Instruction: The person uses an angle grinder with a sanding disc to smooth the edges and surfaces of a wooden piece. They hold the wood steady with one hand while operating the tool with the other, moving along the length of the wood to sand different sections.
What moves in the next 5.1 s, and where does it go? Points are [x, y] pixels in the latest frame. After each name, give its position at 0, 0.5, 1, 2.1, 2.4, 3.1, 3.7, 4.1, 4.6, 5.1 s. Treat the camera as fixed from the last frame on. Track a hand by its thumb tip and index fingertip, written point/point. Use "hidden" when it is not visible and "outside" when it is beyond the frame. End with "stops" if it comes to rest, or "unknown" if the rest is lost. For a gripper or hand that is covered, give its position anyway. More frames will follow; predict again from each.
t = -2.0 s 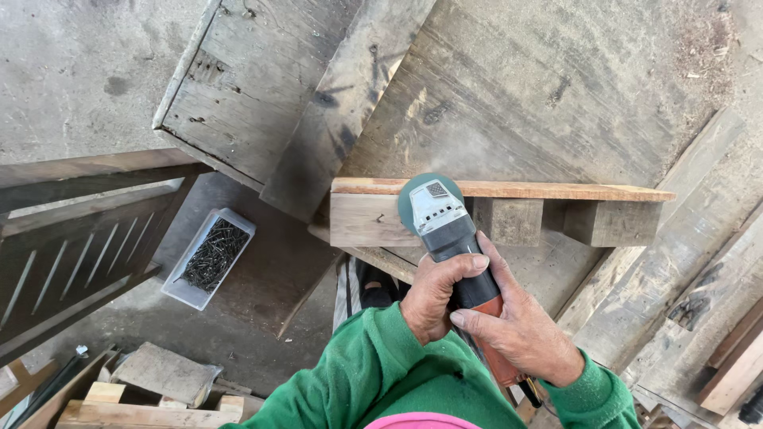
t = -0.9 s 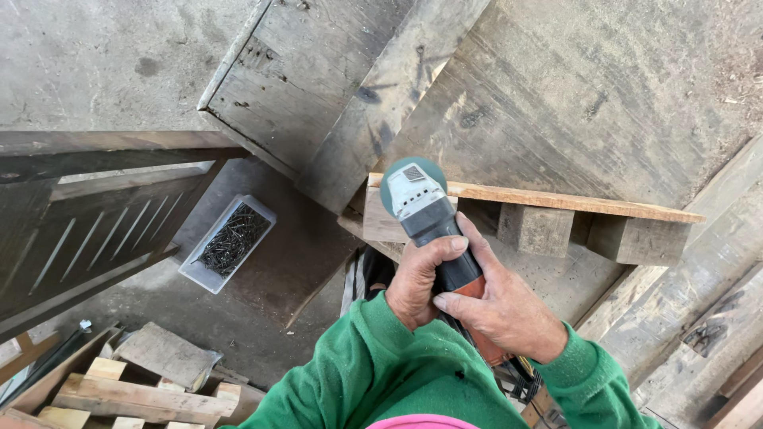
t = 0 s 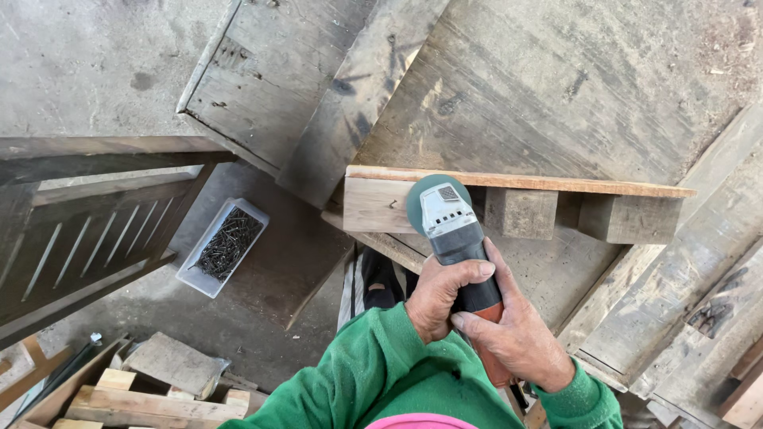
angle grinder with green sanding disc: [466, 265] [473, 296] [474, 276] [421, 298] [432, 291] [465, 296] [410, 307] [388, 314] [446, 310] [467, 250]
left hand: [483, 268]/[484, 252] [495, 300]/[493, 282] [492, 290]/[491, 274] [436, 303]/[442, 285] [448, 306]/[454, 289] [482, 308]/[483, 289] [423, 314]/[428, 295] [398, 318]/[404, 289] [463, 318]/[466, 301] [482, 250]/[482, 231]
right hand: [459, 319]/[487, 237] [468, 349]/[493, 267] [470, 336]/[494, 261] [416, 352]/[441, 270] [429, 351]/[454, 274] [456, 351]/[487, 277] [409, 364]/[429, 278] [392, 371]/[404, 278] [445, 365]/[461, 277] [461, 303]/[489, 218]

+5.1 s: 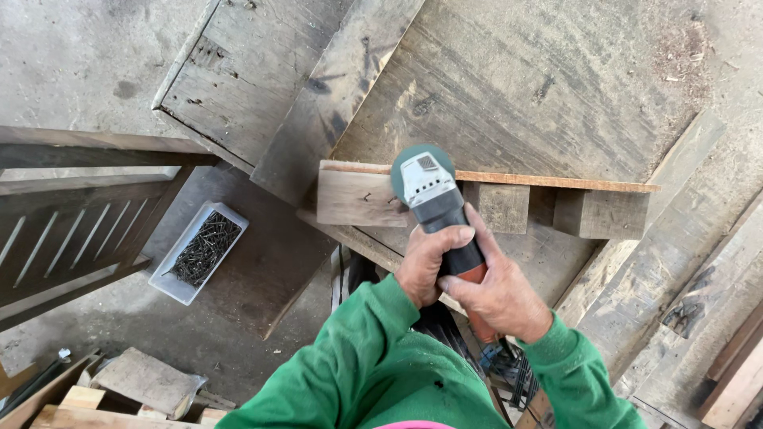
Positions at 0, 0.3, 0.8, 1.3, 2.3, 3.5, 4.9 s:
angle grinder with green sanding disc: [451, 235] [474, 217] [519, 232] [563, 258] [527, 245] [406, 164] [593, 244]
left hand: [464, 232]/[465, 217] [490, 215]/[491, 202] [541, 233]/[535, 220] [582, 259]/[574, 246] [538, 241]/[536, 234] [416, 159]/[415, 153] [619, 247]/[606, 240]
right hand: [447, 285]/[471, 205] [469, 266]/[493, 190] [510, 281]/[543, 212] [554, 302]/[581, 237] [521, 290]/[544, 221] [425, 210]/[412, 137] [587, 289]/[604, 225]

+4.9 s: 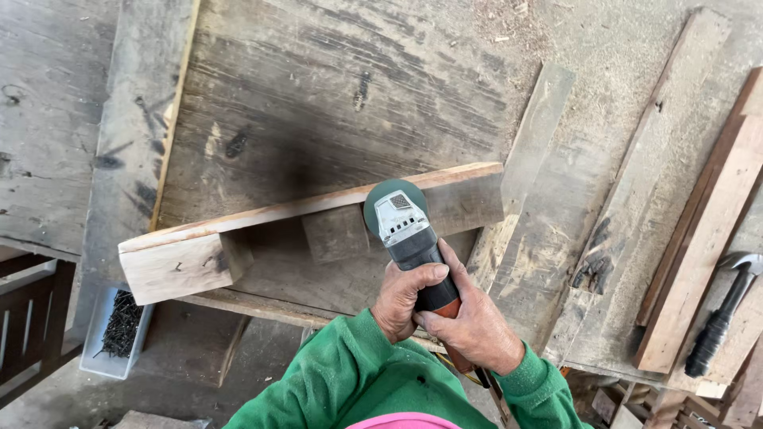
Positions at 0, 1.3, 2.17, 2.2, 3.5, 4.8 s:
angle grinder with green sanding disc: [424, 267] [514, 240] [482, 284] [470, 291] [350, 315] [372, 294]
left hand: [439, 270]/[440, 256] [536, 245]/[529, 233] [504, 300]/[503, 281] [492, 304]/[490, 286] [361, 319]/[369, 304] [389, 298]/[397, 285]
right hand: [421, 319]/[443, 237] [501, 288]/[530, 221] [454, 331]/[492, 282] [444, 338]/[483, 285] [343, 373]/[375, 287] [361, 352]/[386, 273]

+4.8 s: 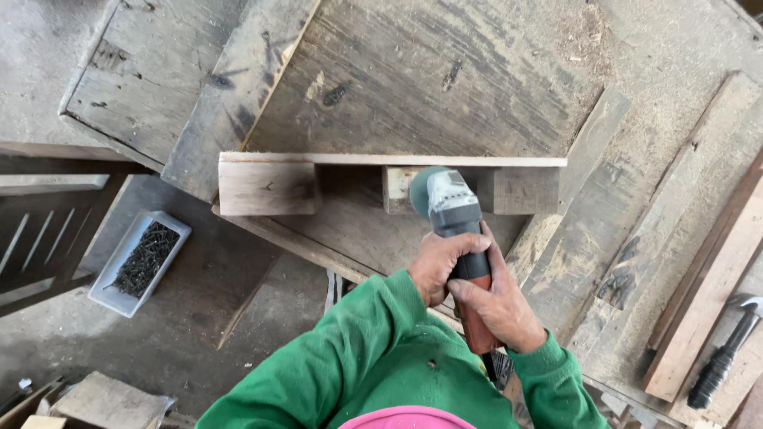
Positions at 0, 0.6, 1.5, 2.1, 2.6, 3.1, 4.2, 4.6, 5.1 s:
angle grinder with green sanding disc: [463, 244] [443, 249] [458, 233] [426, 243] [471, 245] [463, 283] [467, 272] [450, 267] [444, 257]
left hand: [482, 247]/[481, 243] [458, 251]/[459, 245] [476, 240]/[478, 235] [442, 239]/[443, 232] [487, 246]/[487, 242] [481, 285]/[480, 275] [482, 271]/[481, 263] [465, 267]/[469, 260] [459, 261]/[465, 254]
right hand: [453, 291]/[478, 227] [438, 295]/[461, 232] [449, 283]/[474, 230] [418, 287]/[447, 224] [458, 287]/[487, 228] [452, 329]/[479, 264] [460, 315]/[482, 252] [440, 312]/[467, 248] [439, 309]/[464, 247]

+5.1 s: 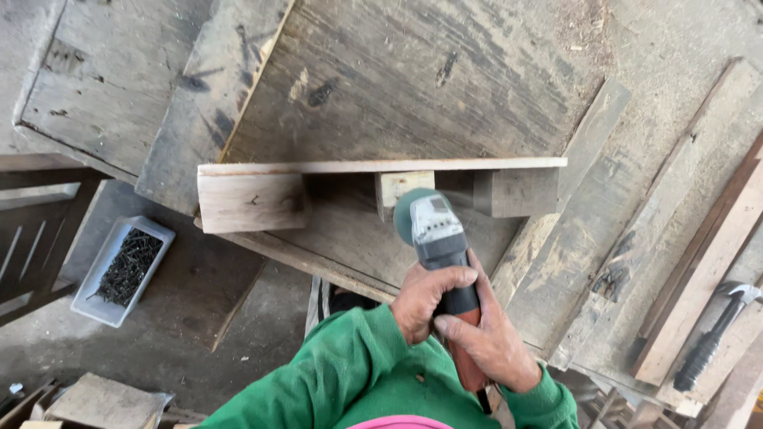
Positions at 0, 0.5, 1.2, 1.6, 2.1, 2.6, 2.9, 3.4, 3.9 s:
angle grinder with green sanding disc: [449, 274] [448, 296] [440, 303] [428, 308] [432, 297] [472, 298] [436, 303] [468, 306] [484, 301]
left hand: [467, 281]/[471, 271] [464, 289]/[466, 276] [457, 297]/[458, 282] [442, 298]/[442, 281] [449, 308]/[450, 292] [490, 308]/[488, 292] [453, 311]/[452, 292] [485, 314]/[482, 295] [507, 306]/[501, 290]
right hand: [446, 331]/[469, 262] [438, 338]/[462, 263] [434, 347]/[458, 267] [422, 353]/[440, 270] [434, 352]/[452, 277] [460, 344]/[487, 279] [436, 350]/[456, 279] [464, 352]/[485, 282] [477, 350]/[498, 279]

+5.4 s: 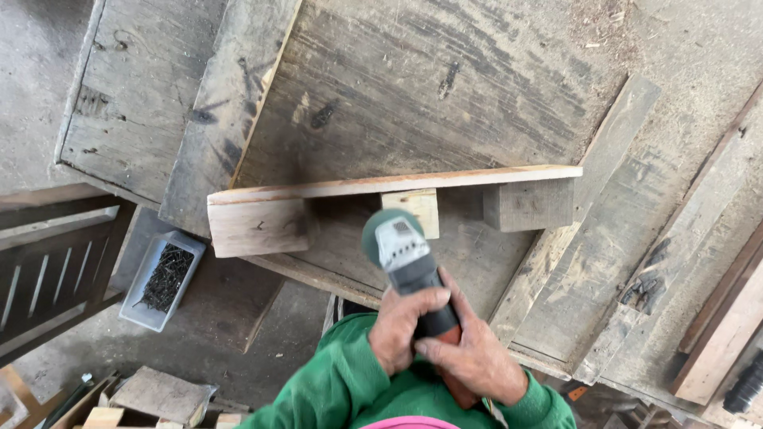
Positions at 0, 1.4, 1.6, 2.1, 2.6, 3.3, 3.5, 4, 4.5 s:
angle grinder with green sanding disc: [424, 296] [454, 318] [448, 290] [457, 307] [428, 326] [423, 326] [438, 317] [465, 333] [439, 329]
left hand: [439, 293]/[438, 276] [473, 308]/[475, 290] [464, 298]/[466, 286] [474, 310]/[475, 296] [444, 322]/[448, 302] [438, 328]/[439, 309] [454, 326]/[456, 307] [484, 334]/[484, 315] [453, 331]/[451, 309]
right hand: [423, 345]/[443, 267] [442, 357]/[469, 280] [440, 346]/[468, 273] [447, 359]/[474, 283] [418, 376]/[445, 292] [416, 381]/[440, 297] [432, 371]/[457, 296] [455, 382]/[486, 303] [438, 385]/[454, 298]

